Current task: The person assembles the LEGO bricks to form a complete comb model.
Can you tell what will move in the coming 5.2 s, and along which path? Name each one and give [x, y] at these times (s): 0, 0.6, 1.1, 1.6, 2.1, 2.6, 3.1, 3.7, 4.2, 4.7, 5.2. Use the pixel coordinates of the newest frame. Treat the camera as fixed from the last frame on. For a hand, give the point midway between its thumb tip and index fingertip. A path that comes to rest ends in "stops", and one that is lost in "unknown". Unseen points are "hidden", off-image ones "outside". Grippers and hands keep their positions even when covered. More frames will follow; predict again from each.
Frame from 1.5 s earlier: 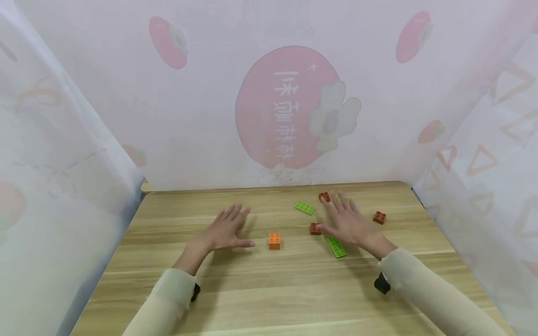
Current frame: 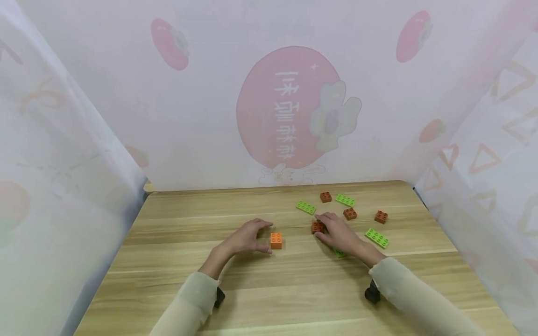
brown square LEGO brick: [317, 228] [317, 228] [315, 227] [309, 226] [300, 226] [290, 229] [282, 231] [278, 233] stops
right hand: [304, 224] [303, 225] [301, 224] [296, 225] [288, 226] [277, 228] [270, 231] [267, 232] stops

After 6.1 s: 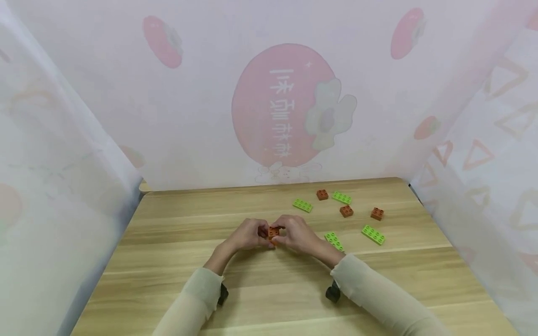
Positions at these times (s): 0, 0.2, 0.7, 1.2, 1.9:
right hand: [261, 232] [261, 232] [268, 225] [280, 217] [294, 208]

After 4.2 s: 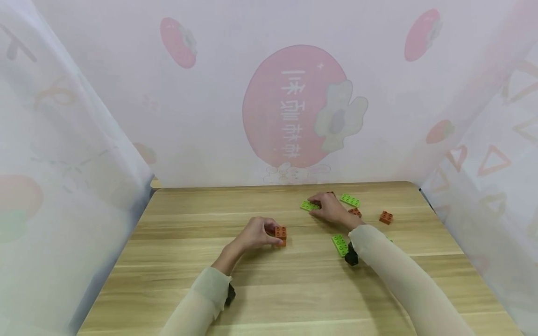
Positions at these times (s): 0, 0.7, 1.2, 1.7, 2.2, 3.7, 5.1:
lime green LEGO plate: [310, 205] [312, 206] [307, 209] [301, 215] [294, 220] [286, 226] [286, 227]
right hand: [298, 206] [299, 207] [295, 209] [289, 216] [283, 222] [274, 228] [272, 228]

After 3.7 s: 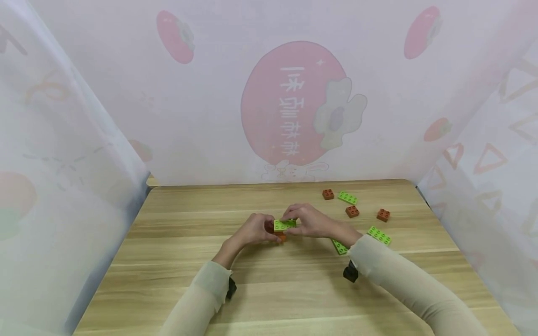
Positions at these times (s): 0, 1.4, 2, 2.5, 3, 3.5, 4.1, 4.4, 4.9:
right hand: [272, 226] [271, 226] [271, 226] [271, 226] [271, 226] [271, 226] [279, 225] [287, 222] [304, 219]

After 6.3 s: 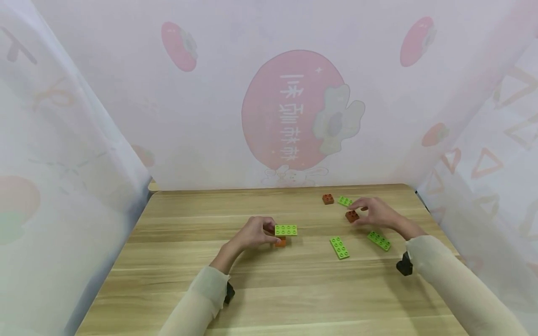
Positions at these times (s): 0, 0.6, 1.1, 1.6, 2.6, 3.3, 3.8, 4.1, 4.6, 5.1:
brown square LEGO brick: [351, 216] [352, 216] [352, 217] [352, 218] [342, 214] [328, 214] [317, 217] [312, 217] [302, 219] [291, 222]
right hand: [339, 215] [341, 215] [340, 217] [339, 217] [329, 215] [315, 215] [304, 218] [298, 218] [289, 221] [279, 225]

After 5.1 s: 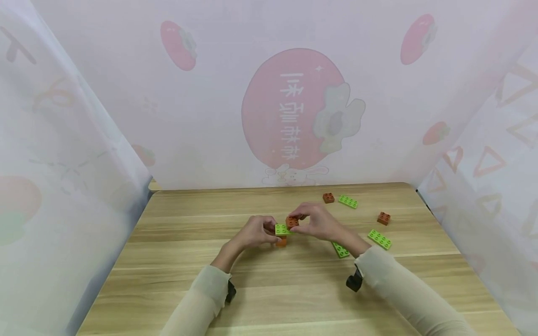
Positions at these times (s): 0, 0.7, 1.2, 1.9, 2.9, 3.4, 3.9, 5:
brown square LEGO brick: [292, 221] [284, 224] stops
right hand: [279, 224] [271, 226] [269, 227] [268, 228] [268, 228] [268, 228] [268, 227] [290, 220]

